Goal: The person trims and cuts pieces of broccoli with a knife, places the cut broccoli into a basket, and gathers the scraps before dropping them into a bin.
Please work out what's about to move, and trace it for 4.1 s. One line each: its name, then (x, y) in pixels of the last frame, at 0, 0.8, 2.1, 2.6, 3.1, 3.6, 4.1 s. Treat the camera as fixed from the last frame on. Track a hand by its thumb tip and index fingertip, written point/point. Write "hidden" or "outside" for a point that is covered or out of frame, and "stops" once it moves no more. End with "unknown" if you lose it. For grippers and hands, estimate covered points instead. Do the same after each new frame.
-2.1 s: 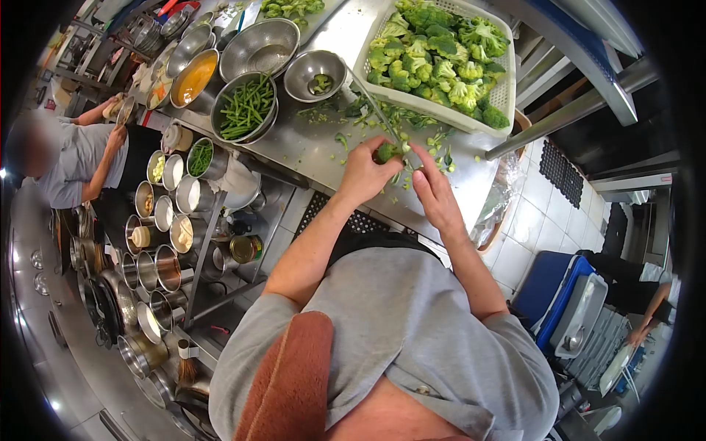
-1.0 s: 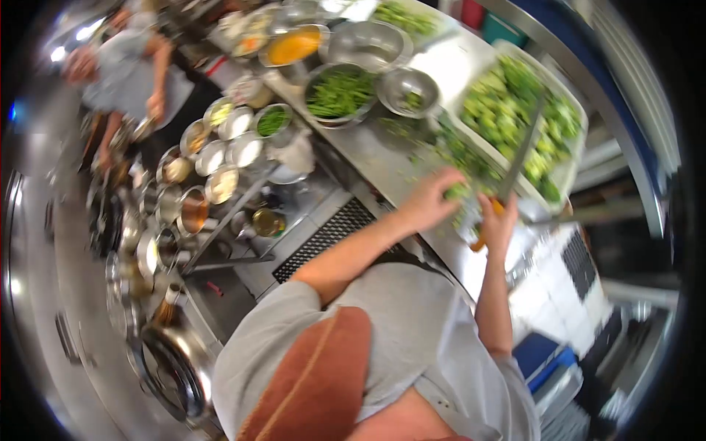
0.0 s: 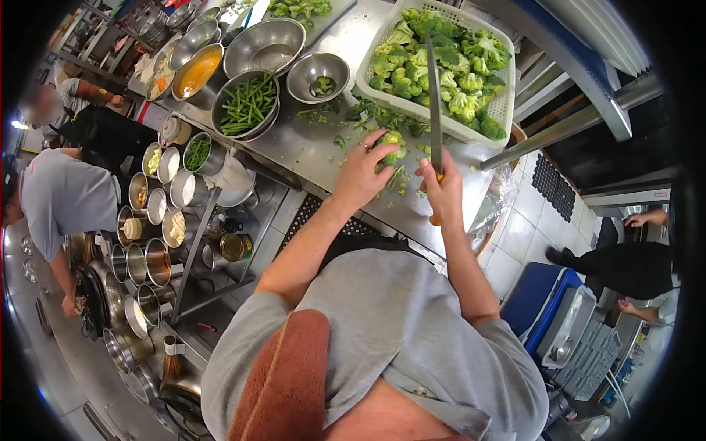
long knife with orange handle: (436, 130) (433, 132) (389, 121) (389, 123) (384, 121) (391, 118) (393, 100)
broccoli floret: (392, 146) (397, 148) (379, 131) (374, 132) (381, 139) (379, 138) (366, 134)
left hand: (390, 169)/(398, 148) (404, 166)/(397, 147) (381, 139)/(379, 117) (379, 138)/(377, 116) (380, 147)/(378, 128) (376, 144)/(382, 127) (348, 139)/(366, 121)
right hand: (420, 161)/(429, 145) (438, 152)/(439, 138) (406, 169)/(397, 139) (402, 169)/(396, 140) (396, 159)/(395, 143) (399, 147)/(399, 135) (408, 129)/(400, 111)

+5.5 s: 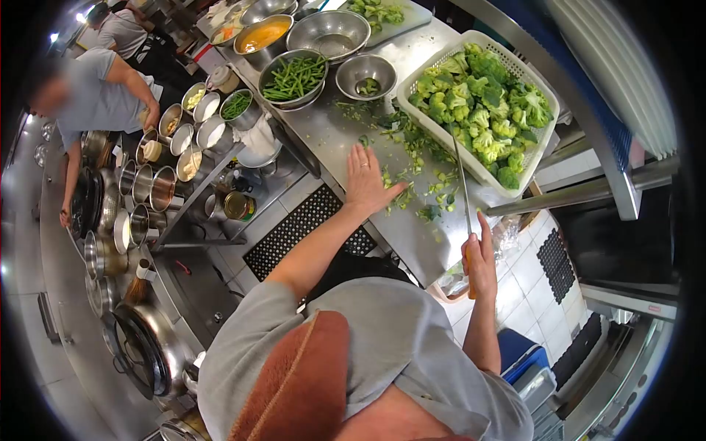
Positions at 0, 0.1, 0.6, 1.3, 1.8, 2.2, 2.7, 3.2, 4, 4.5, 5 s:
long knife with orange handle: (466, 207) (462, 205) (476, 239) (459, 209) (476, 225) (479, 232) (475, 227) (468, 241) (456, 264) (441, 222) (484, 305)
pile of broccoli scraps: (417, 149) (414, 145) (421, 155) (424, 157) (425, 153) (425, 162) (430, 159) (429, 153) (476, 225) (546, 193) (529, 193)
left hand: (402, 182)/(367, 147) (403, 148)/(362, 125) (385, 125)/(379, 117) (440, 240)/(435, 187) (439, 168)/(409, 135) (421, 161)/(386, 128) (438, 157)/(424, 139) (430, 154)/(429, 140) (494, 203)/(491, 214) (551, 196)/(547, 187) (545, 214)/(542, 213)
right hand: (471, 235)/(479, 215) (468, 240)/(476, 220) (478, 255)/(484, 242) (466, 229)/(471, 215) (477, 254)/(480, 238) (479, 265)/(483, 246) (472, 275)/(480, 260) (466, 289)/(474, 275) (443, 270)/(458, 255) (462, 279)/(470, 266) (451, 282)/(453, 275)

